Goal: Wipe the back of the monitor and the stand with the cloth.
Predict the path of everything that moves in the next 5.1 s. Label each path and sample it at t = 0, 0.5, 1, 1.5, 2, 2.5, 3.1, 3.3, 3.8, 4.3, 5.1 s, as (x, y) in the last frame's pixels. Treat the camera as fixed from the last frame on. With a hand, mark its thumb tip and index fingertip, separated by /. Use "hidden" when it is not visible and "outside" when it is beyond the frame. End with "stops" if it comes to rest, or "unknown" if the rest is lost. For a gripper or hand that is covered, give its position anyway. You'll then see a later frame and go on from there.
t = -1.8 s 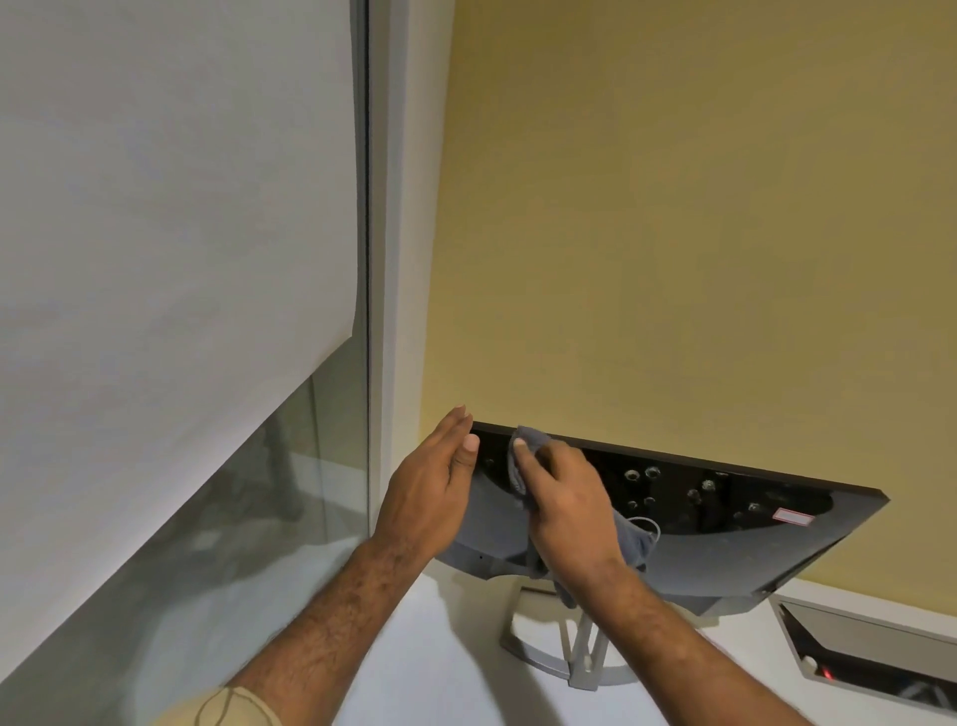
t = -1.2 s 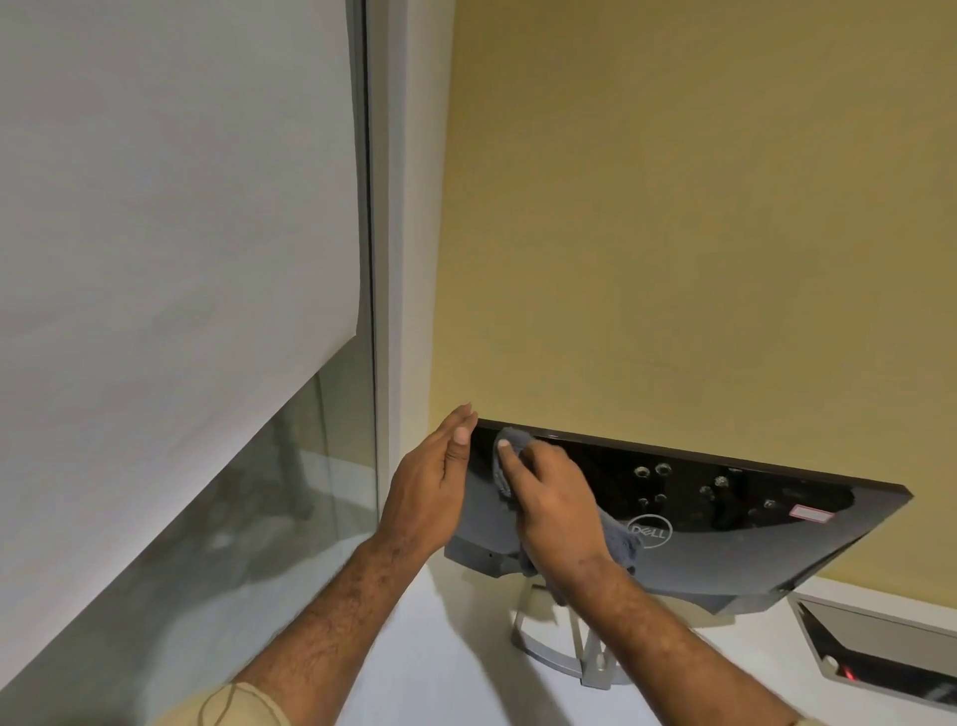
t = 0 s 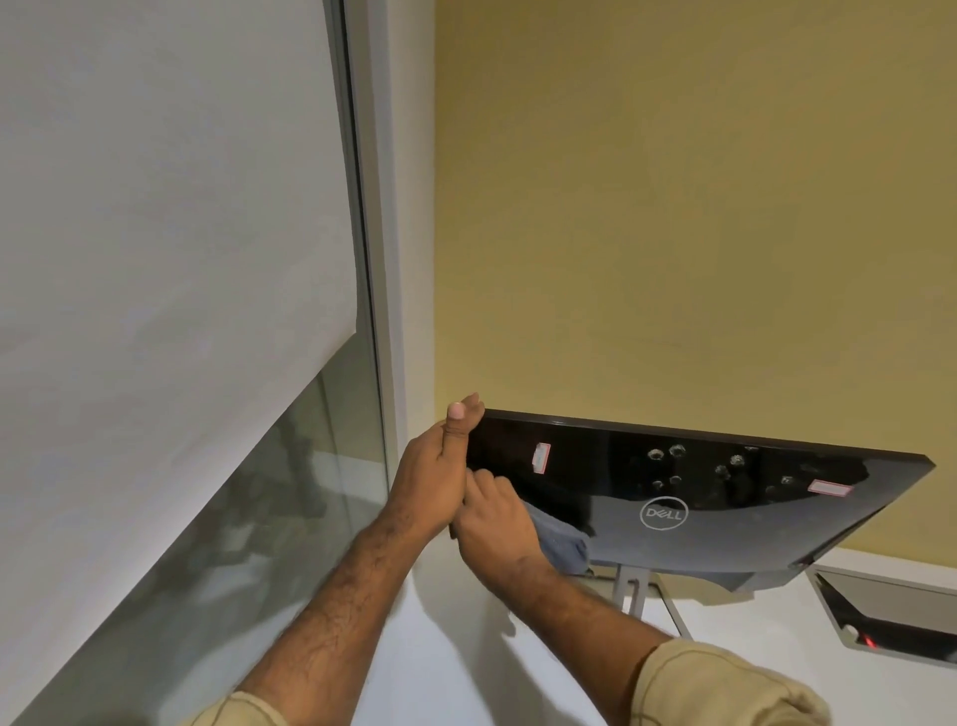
blue-grey cleaning cloth: (556, 542) (613, 544) (651, 566) (666, 601) (622, 506) (624, 453) (711, 531) (655, 545) (702, 443) (654, 469) (713, 543)
left hand: (457, 400)/(486, 396) (462, 407)/(483, 395) (465, 411)/(482, 396) (472, 417)/(482, 396) (469, 414)/(482, 395) (496, 399)/(496, 411) (558, 420)/(555, 406) (578, 426)/(573, 409) (574, 427)/(573, 412) (572, 426)/(571, 412) (584, 432)/(573, 414)
right hand: (461, 532)/(454, 506) (530, 540)/(510, 484) (567, 582)/(545, 529) (570, 573)/(546, 525) (533, 440)/(523, 410) (642, 461)/(633, 416) (611, 461)/(616, 404) (671, 466)/(660, 414) (704, 467)/(716, 411) (678, 526)/(656, 469) (621, 528)/(601, 468)

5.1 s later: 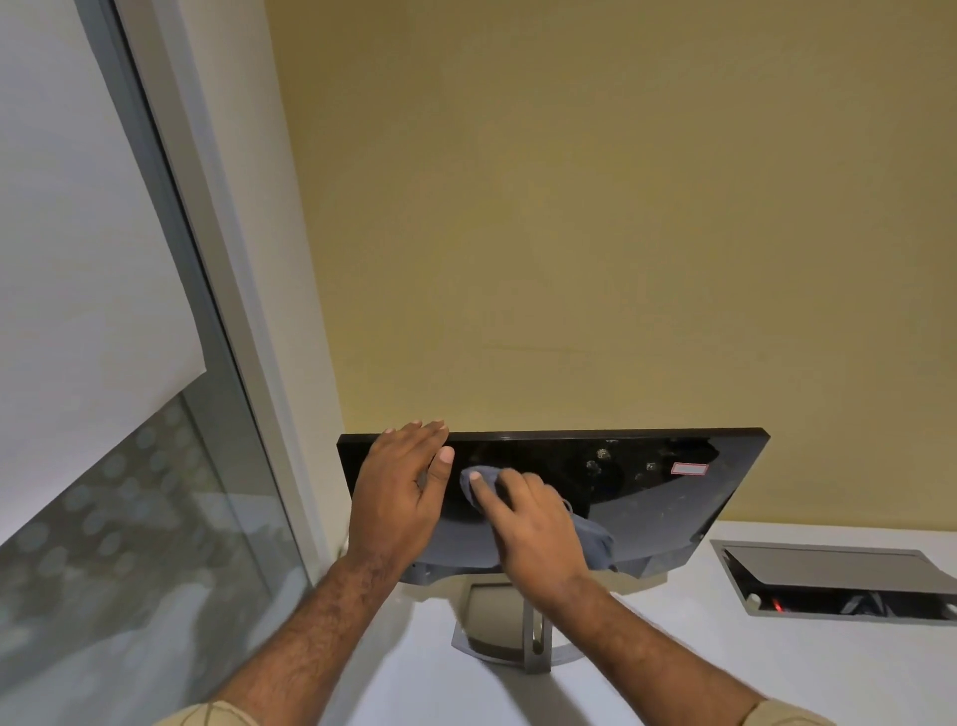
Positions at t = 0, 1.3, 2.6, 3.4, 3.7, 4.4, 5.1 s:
blue-grey cleaning cloth: (586, 536) (555, 497) (599, 512) (660, 567) (650, 562) (563, 480) (594, 449)
left hand: (445, 445)/(446, 428) (434, 438)/(445, 426) (431, 440)/(444, 424) (435, 441)/(444, 425) (465, 437)/(464, 424) (538, 446)/(540, 427) (538, 445)/(540, 426)
right hand: (506, 534)/(481, 477) (564, 536)/(542, 484) (608, 497)/(614, 455) (653, 462)/(639, 428) (645, 462)/(639, 432) (574, 519)/(565, 482) (578, 491)/(580, 436)

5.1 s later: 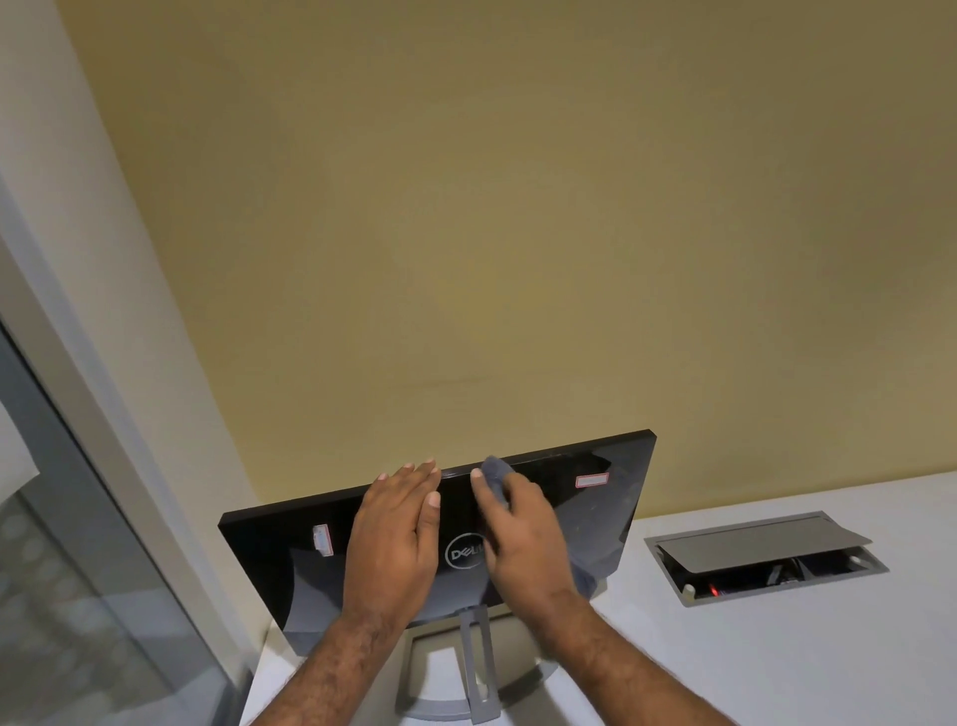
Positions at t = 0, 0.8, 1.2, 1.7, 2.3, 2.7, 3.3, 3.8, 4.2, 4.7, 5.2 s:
blue-grey cleaning cloth: (496, 479) (478, 468) (573, 451) (626, 486) (547, 495) (515, 510) (573, 580) (478, 512) (572, 501) (563, 457) (617, 457)
left hand: (432, 489)/(439, 466) (431, 490)/(438, 468) (431, 489)/(439, 466) (430, 487)/(439, 469) (433, 483)/(440, 467) (431, 486)/(440, 469) (431, 484)/(439, 467) (431, 486)/(439, 467) (430, 488)/(439, 467) (431, 487)/(439, 466) (450, 480)/(443, 464)
right hand: (487, 525)/(480, 469) (486, 512)/(473, 455) (578, 479)/(567, 436) (636, 477)/(657, 431) (563, 500)/(570, 474) (503, 533)/(538, 481) (535, 633)/(485, 565) (508, 569)/(484, 502) (573, 470)/(605, 422) (576, 491)/(573, 438) (628, 476)/(622, 431)

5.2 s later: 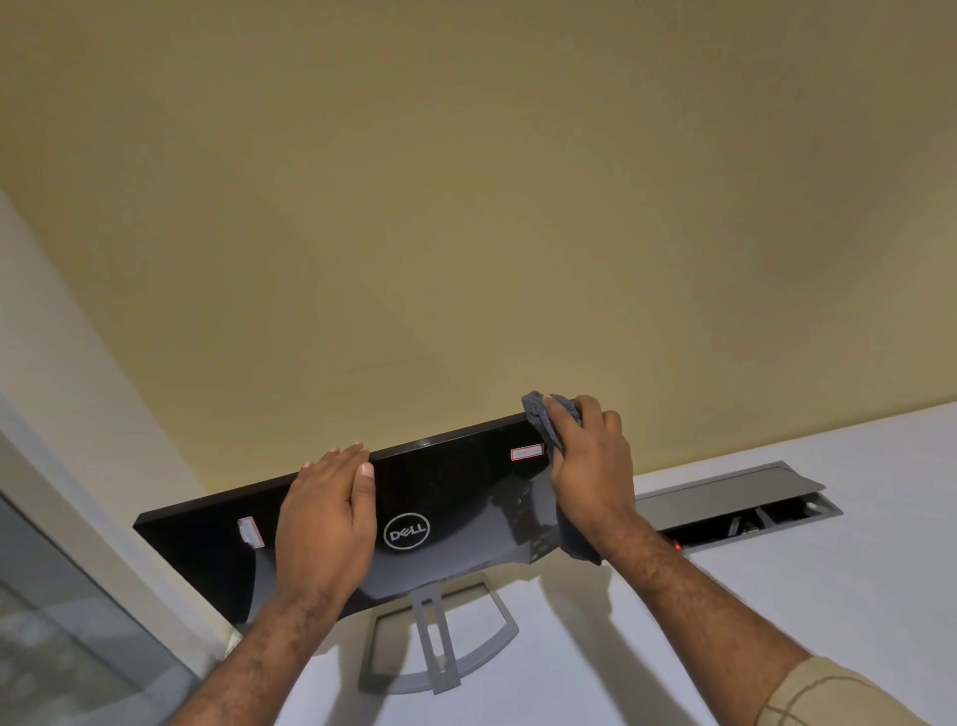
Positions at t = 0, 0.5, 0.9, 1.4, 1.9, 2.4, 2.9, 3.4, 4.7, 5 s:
blue-grey cleaning cloth: (549, 427) (543, 434) (608, 513) (514, 440) (465, 488) (549, 447) (582, 447) (564, 496) (502, 462) (507, 464)
left hand: (362, 465)/(366, 449) (437, 455)/(432, 430) (435, 447)/(433, 429) (432, 448)/(430, 428) stops
right hand: (560, 445)/(553, 400) (566, 464)/(552, 403) (553, 536)/(522, 506) (527, 460)/(516, 409) (483, 502)/(460, 470) (565, 471)/(556, 431) (599, 460)/(583, 433) (572, 517)/(558, 492) (509, 465)/(502, 423) (518, 486)/(505, 435)

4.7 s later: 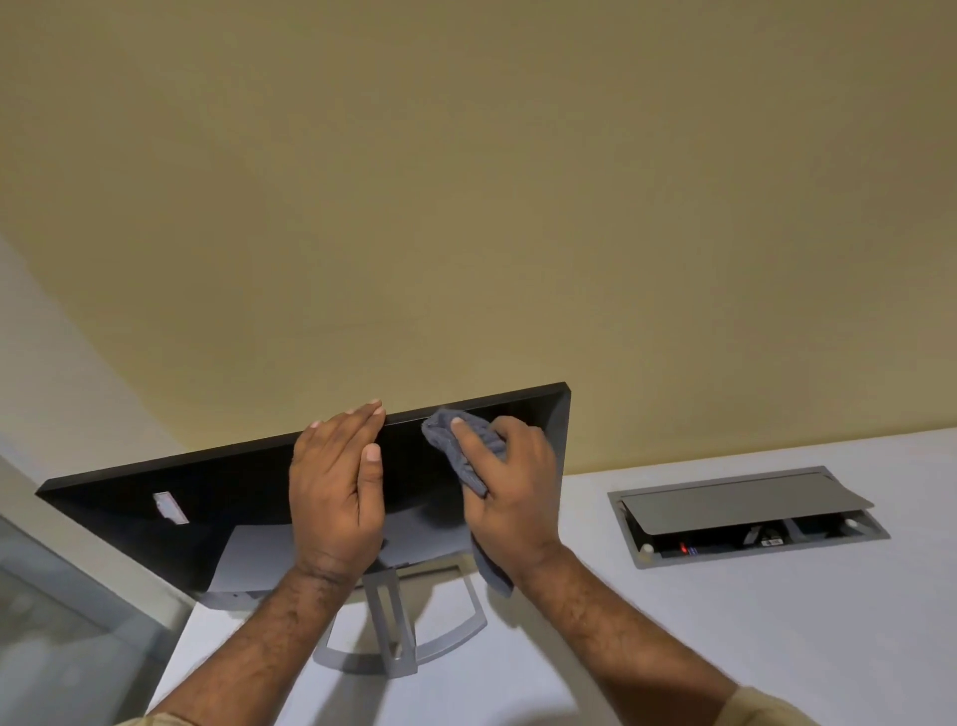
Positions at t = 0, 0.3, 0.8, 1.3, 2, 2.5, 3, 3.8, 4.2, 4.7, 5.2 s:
blue-grey cleaning cloth: (461, 457) (470, 458) (543, 469) (567, 534) (552, 567) (492, 620) (488, 606) (535, 583) (534, 577) (486, 603) (318, 649)
left hand: (367, 441)/(381, 411) (366, 441)/(380, 411) (365, 440)/(381, 411) (367, 444)/(379, 417) (369, 442)/(380, 412) (369, 442)/(379, 412) (370, 442)/(380, 411) (371, 439)/(381, 411) (370, 449)/(379, 414) (316, 585)/(312, 534) (334, 646)/(321, 598)
right hand: (471, 461)/(465, 410) (483, 483)/(468, 424) (543, 482)/(555, 438) (575, 503)/(585, 494) (573, 530)/(574, 522) (510, 570)/(497, 549) (536, 557)/(526, 575) (575, 545)/(576, 550) (569, 531)/(563, 532) (488, 554)/(494, 537) (317, 628)/(307, 603)

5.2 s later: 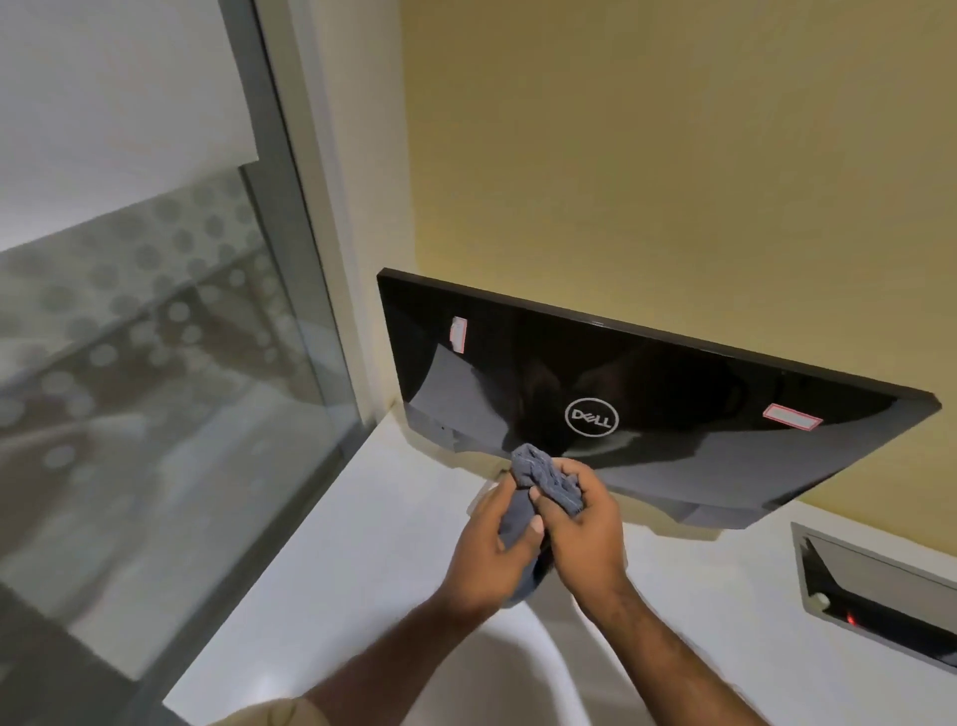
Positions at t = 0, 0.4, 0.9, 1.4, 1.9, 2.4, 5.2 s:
blue-grey cleaning cloth: (529, 506) (452, 504) (437, 404) (460, 474) (451, 481) (461, 461) (482, 469)
left hand: (546, 511)/(533, 467) (436, 458)/(441, 443) (420, 390)/(399, 370) (420, 435)/(426, 424) (417, 441)/(420, 432) (420, 430)/(426, 424) (457, 450)/(463, 448)
right hand: (535, 489)/(538, 465) (446, 428)/(454, 382) (491, 325)/(489, 283) (489, 332)/(494, 284) stops

